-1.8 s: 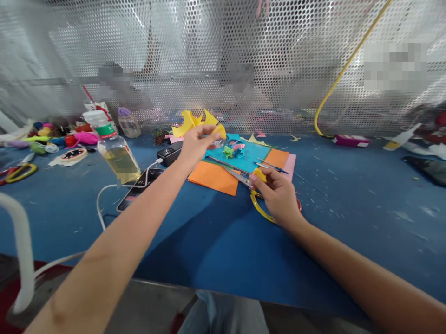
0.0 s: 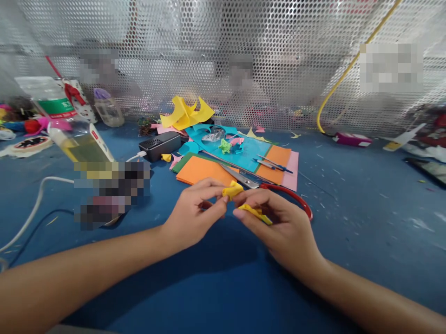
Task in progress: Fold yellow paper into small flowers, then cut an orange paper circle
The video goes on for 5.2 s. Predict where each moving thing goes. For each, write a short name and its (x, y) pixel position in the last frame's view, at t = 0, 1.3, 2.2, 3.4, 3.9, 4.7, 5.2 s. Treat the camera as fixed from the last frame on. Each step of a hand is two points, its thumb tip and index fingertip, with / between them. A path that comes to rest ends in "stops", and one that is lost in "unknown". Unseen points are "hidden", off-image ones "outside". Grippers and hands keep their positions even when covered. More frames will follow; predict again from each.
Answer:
yellow folded paper flower: (256, 213) (249, 207) (245, 202) (248, 200) (246, 201) stops
yellow folded paper petal piece: (232, 189) (238, 198) (239, 208) (240, 206) (241, 209) (239, 211) (236, 208)
left hand: (228, 200)/(236, 204) (240, 208)/(247, 210) (239, 206)/(249, 206) (238, 204)/(247, 207) (242, 208)/(247, 209) (234, 205)/(238, 209) (231, 204)/(237, 212)
right hand: (237, 211)/(245, 213) (237, 209)/(240, 212) (240, 204)/(237, 201) stops

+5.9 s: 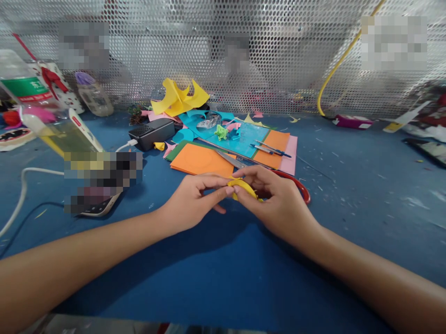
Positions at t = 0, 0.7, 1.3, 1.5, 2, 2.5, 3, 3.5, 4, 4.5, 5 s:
yellow folded paper flower: (244, 187) (247, 190) (248, 191) (248, 190) (240, 192) (238, 192) (238, 192) (237, 192) (236, 188) (232, 189) (232, 191)
left hand: (237, 190)/(244, 190) (236, 188)/(243, 185) (235, 188)/(243, 189) (234, 186)/(245, 188) (231, 186)/(238, 187) (231, 186)/(236, 185) (232, 188)/(233, 185) (234, 188)/(237, 190) (230, 185)/(238, 185) (236, 194)/(232, 193) (234, 192)/(234, 191)
right hand: (235, 188)/(233, 178) (239, 190)/(231, 185) (236, 191)/(231, 191) (235, 189)/(232, 184) (233, 187)/(237, 191) (235, 186)/(236, 191) (239, 186)/(240, 191) (237, 187)/(238, 191) (241, 183)/(239, 190) (237, 189)/(235, 194) (240, 188)/(238, 195)

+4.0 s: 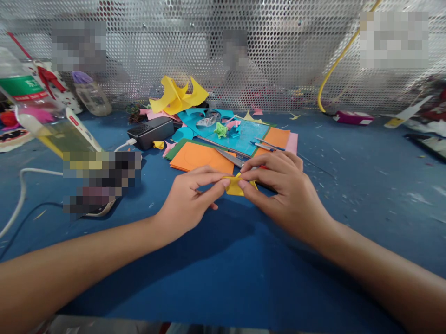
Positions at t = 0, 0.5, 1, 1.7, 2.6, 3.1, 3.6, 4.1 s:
yellow folded paper flower: (236, 186) (232, 187) (233, 190) (234, 199) (237, 192) (234, 190) (232, 179) (230, 178)
left hand: (230, 184)/(238, 183) (236, 192)/(232, 191) (235, 190)/(234, 189) (230, 196)/(232, 198) (229, 189)/(231, 187) (233, 192)/(232, 192) (227, 187)/(223, 180) (221, 183)/(226, 178)
right hand: (241, 181)/(240, 188) (238, 187)/(236, 192) (240, 186)/(239, 193) (234, 194)/(234, 195) (238, 183)/(237, 191) (239, 185)/(239, 190) (241, 195)/(242, 178) (243, 195)/(239, 180)

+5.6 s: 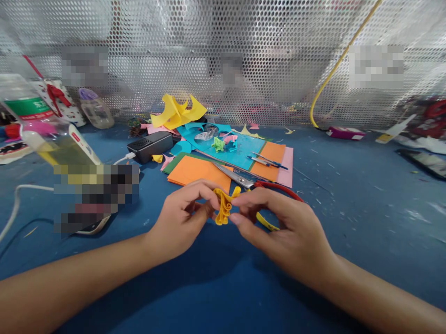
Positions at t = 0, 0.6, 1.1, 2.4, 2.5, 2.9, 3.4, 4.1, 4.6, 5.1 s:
yellow folded paper flower: (225, 205) (233, 214) (230, 207) (233, 221) (233, 221) (233, 224) (234, 216) (233, 221) (232, 223) (232, 219)
left hand: (214, 200)/(218, 211) (227, 211)/(230, 211) (229, 210)/(230, 205) (229, 212)/(232, 215) (227, 211)/(233, 217) (233, 217)/(236, 219) (231, 210)/(239, 214) (232, 208)/(233, 205) (227, 209)/(232, 214) (229, 210)/(229, 212)
right hand: (237, 214)/(236, 209) (242, 214)/(223, 203) (239, 204)/(232, 202) (239, 209)/(243, 217) (239, 209)/(243, 217) (235, 212)/(244, 220) (240, 209)/(238, 200) (237, 205)/(235, 212) stops

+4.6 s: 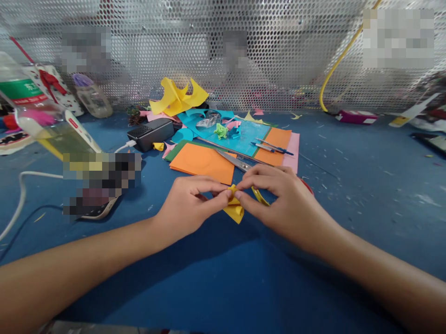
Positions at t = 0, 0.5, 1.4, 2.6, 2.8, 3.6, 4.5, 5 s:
yellow folded paper flower: (234, 206) (234, 202) (237, 201) (230, 192) (233, 184) (237, 178) (235, 214) (233, 212)
left hand: (230, 193)/(234, 197) (232, 193)/(231, 196) (232, 197)/(237, 198) (232, 198)/(230, 182) (227, 190)/(222, 177) (224, 195)/(220, 180) (159, 141)/(170, 135) (162, 152)/(163, 152)
right hand: (238, 192)/(235, 195) (239, 191)/(235, 194) (241, 189)/(239, 195) (236, 192)/(232, 197) (250, 182)/(241, 179) (246, 180)/(240, 174) (243, 200)/(231, 210) (240, 198)/(226, 209)

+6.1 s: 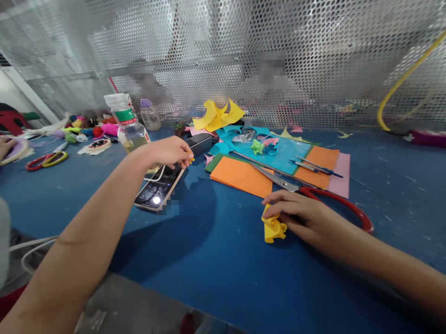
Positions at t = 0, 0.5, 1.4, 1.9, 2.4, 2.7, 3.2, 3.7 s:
yellow folded paper flower: (274, 227) (274, 229) (275, 215) (279, 220) (279, 220) (279, 220) (280, 223) (278, 194)
small yellow folded paper piece: (191, 160) (194, 154) (263, 200) (284, 195) (292, 200) (298, 211) (317, 209) (298, 213)
left hand: (194, 158)/(193, 162) (201, 152)/(197, 157) (263, 205)/(271, 196) (276, 195)/(280, 192) (281, 196)/(270, 213) (284, 200)/(278, 210) (283, 221)/(275, 216) (277, 192)/(266, 205)
right hand: (277, 215)/(266, 221) (277, 216)/(265, 221) (271, 214)/(275, 191) (287, 204)/(278, 193) (284, 197)/(276, 193) (288, 194)/(286, 197) (300, 189)/(301, 197) (286, 196)/(285, 203)

